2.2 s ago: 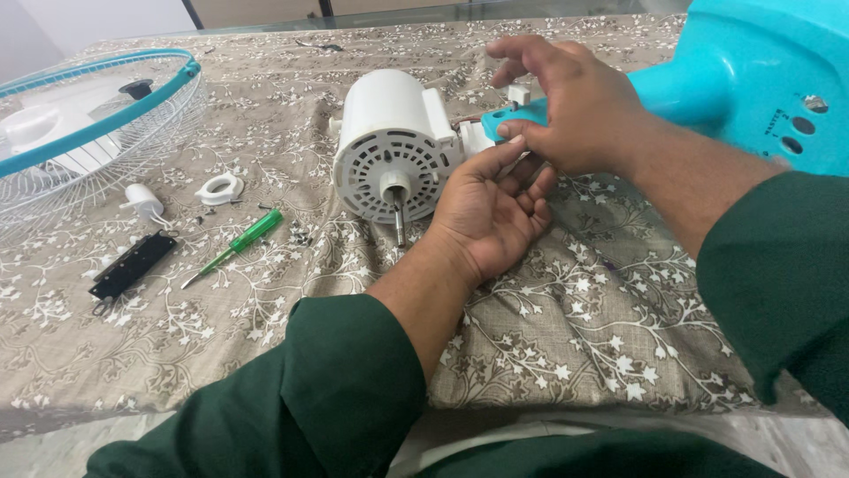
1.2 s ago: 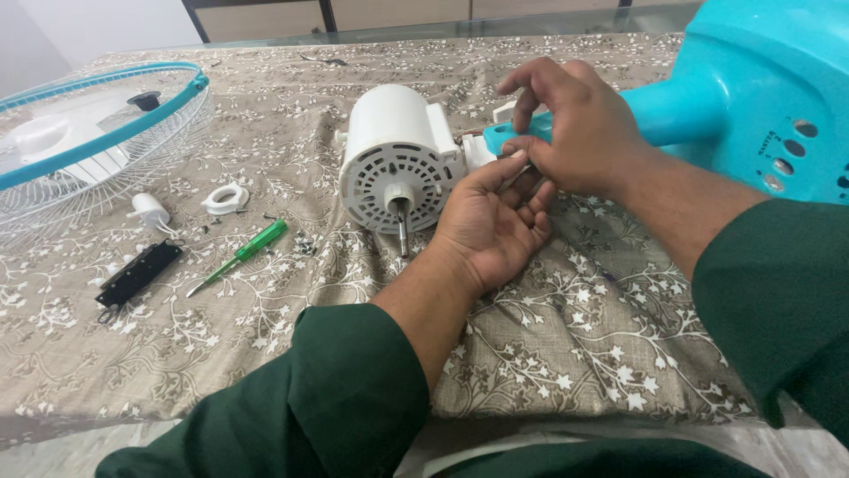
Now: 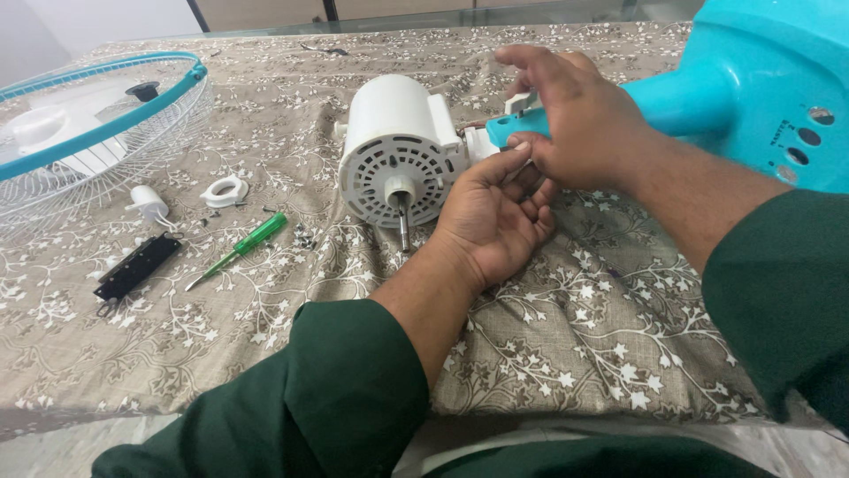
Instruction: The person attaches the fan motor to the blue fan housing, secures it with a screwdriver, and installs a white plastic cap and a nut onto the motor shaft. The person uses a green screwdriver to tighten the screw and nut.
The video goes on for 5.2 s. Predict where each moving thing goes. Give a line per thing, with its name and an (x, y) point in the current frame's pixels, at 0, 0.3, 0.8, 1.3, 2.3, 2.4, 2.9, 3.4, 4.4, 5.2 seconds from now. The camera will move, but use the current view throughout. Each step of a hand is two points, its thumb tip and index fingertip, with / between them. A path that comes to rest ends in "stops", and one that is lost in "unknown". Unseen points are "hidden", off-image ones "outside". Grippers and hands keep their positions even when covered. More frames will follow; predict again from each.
left hand: (521, 146)/(534, 150) (520, 147)/(536, 149) (520, 148)/(533, 153) (521, 146)/(533, 152) (538, 232)/(528, 188) (430, 201)/(425, 178) (248, 263)/(231, 243) (262, 262)/(234, 245) (348, 144)/(343, 125) (350, 145)/(344, 129)
right hand: (523, 144)/(503, 56) (527, 143)/(512, 65) (524, 145)/(514, 53) (523, 148)/(501, 58) (516, 116)/(508, 92) (515, 114)/(506, 86) (506, 130)/(523, 105) (498, 157)/(495, 122) (496, 147)/(494, 102) (501, 153)/(524, 123)

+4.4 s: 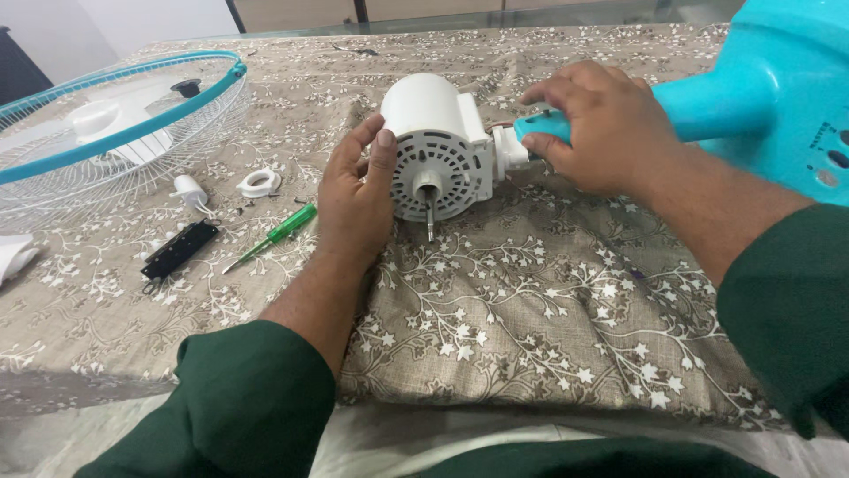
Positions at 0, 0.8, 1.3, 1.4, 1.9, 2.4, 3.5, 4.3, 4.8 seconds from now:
white fan motor: (430, 143) (441, 142) (446, 140) (448, 141) (438, 143) (436, 149) stops
right hand: (529, 144)/(529, 99) (533, 150)/(558, 121) (534, 149)/(550, 93) (533, 150)/(556, 92) (531, 151)/(539, 100) (532, 151)/(557, 117) (535, 151)/(567, 98) (537, 153)/(568, 120) (537, 152)/(569, 107)

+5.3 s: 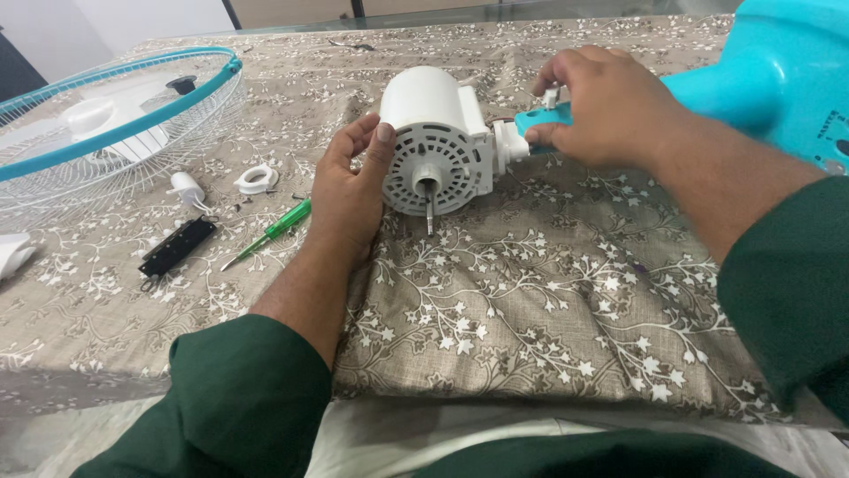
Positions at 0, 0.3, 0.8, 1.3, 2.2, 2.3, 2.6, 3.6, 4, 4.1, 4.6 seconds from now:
white fan motor: (430, 139) (430, 141) (433, 141) (431, 139) (431, 138) (433, 138) (435, 140) (437, 139) (439, 137) (442, 135) (465, 114)
blue fan housing: (769, 92) (769, 92) (769, 92) (769, 92) (769, 92) (769, 92) (769, 92) (800, 100) (813, 110) (817, 106) (842, 105)
left hand: (386, 128)/(378, 122) (387, 128)/(378, 122) (390, 129)/(379, 124) (386, 129)/(376, 123) (387, 129)/(378, 123) (388, 131)/(378, 124) (390, 131)/(380, 124) (401, 184)/(407, 206) (427, 172)/(448, 200) (431, 165)/(453, 195) (458, 138)/(476, 170)
right hand: (532, 142)/(545, 91) (537, 144)/(569, 104) (536, 145)/(562, 89) (533, 143)/(542, 96) (546, 103)/(558, 87) (543, 106)/(566, 96) (542, 111)/(577, 110) (721, 70)/(642, 103) (735, 81)/(660, 94) (742, 78)/(665, 89) (767, 71)/(687, 77)

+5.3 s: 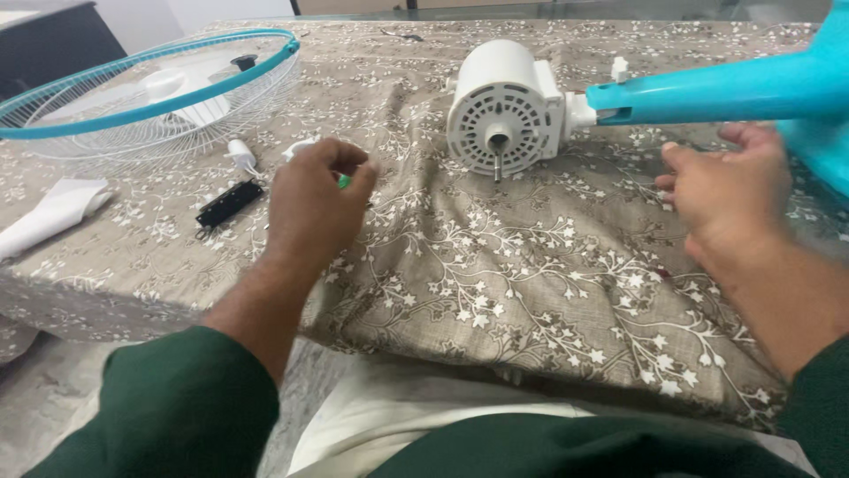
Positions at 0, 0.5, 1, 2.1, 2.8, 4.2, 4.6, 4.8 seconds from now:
green screwdriver: (344, 182) (344, 182) (305, 181) (253, 161) (311, 178) (724, 253) stops
left hand: (377, 168)/(366, 166) (337, 223)/(327, 177) (333, 230)/(315, 183) (282, 201)/(270, 167) (300, 202)/(317, 188) (671, 233)/(697, 214) (467, 131)/(462, 121) (488, 132)/(493, 159)
right hand: (668, 147)/(716, 123) (384, 236)/(384, 208) (347, 212)/(365, 199) (353, 200)/(366, 195) (492, 184)/(503, 178) (716, 175)/(721, 173) (708, 183)/(713, 179) (704, 181)/(709, 178)

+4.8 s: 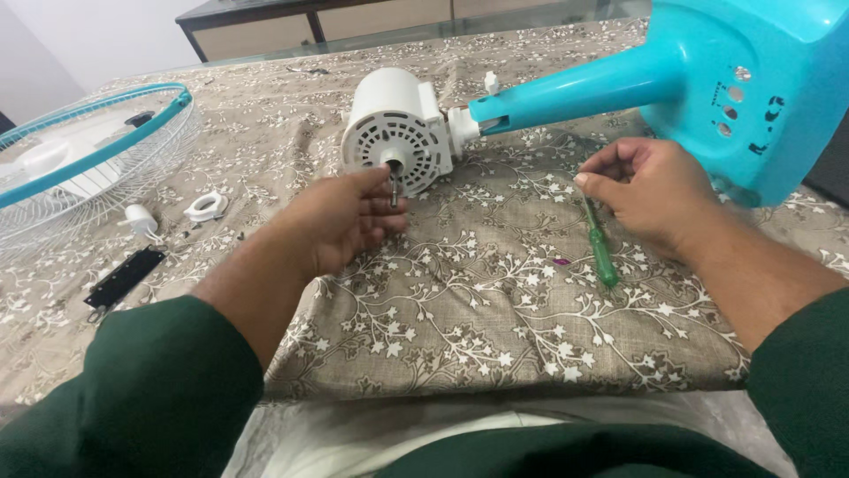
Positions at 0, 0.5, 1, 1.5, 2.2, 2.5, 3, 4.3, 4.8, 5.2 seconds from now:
white fan motor: (395, 130) (401, 125) (383, 121) (379, 121) stops
left hand: (377, 170)/(390, 194) (393, 162)/(419, 174) (384, 154)/(409, 160) (390, 157)/(414, 155) (398, 166)/(416, 158) (397, 167)/(417, 160) (400, 169)/(419, 163) (399, 169)/(407, 173) (400, 167)/(406, 175) (400, 167)/(403, 179)
right hand: (578, 184)/(583, 179) (572, 170)/(577, 167) (414, 115)/(418, 102) (396, 98)/(403, 93) (394, 103)/(403, 97) (398, 119)/(401, 116) (391, 122)/(396, 118) (387, 128)/(397, 126) (388, 130)/(402, 120) (390, 131)/(405, 129)

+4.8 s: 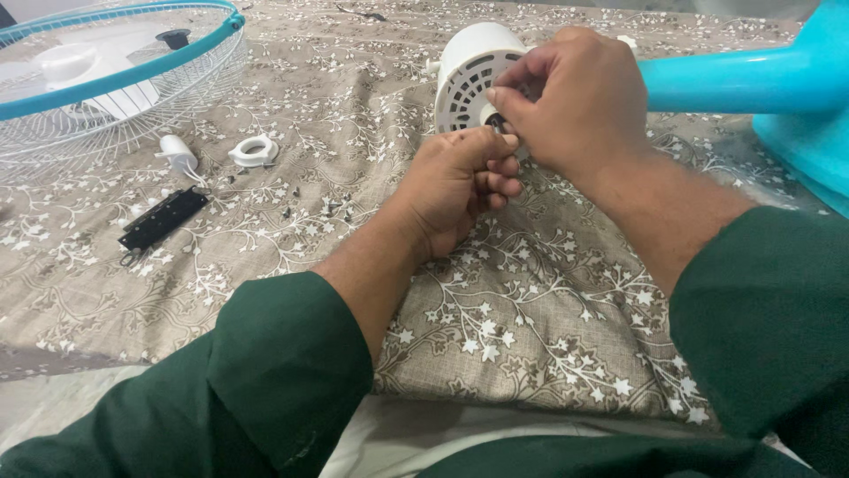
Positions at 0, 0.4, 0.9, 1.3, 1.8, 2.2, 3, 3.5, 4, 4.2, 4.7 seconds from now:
white fan motor: (479, 76) (480, 77) (476, 78) (479, 77) (478, 76) (481, 75) (480, 76) (482, 76) (484, 74) (485, 73) (506, 89)
left hand: (509, 139)/(510, 150) (510, 139)/(507, 154) (509, 137)/(502, 154) (508, 139)/(505, 151) (502, 138)/(513, 141) (504, 138)/(518, 136) (503, 139)/(518, 138) (508, 138)/(505, 153) (509, 140)/(512, 148) (509, 139)/(515, 144) (511, 143)/(529, 137)
right hand: (499, 92)/(518, 82) (499, 93)/(516, 94) (500, 87)/(511, 93) (496, 85)/(533, 75) (496, 87)/(529, 80) (502, 87)/(528, 83) (503, 82)/(526, 83) (504, 85)/(521, 92) (505, 89)/(517, 98) (505, 91)/(517, 98) (676, 247)/(740, 246)

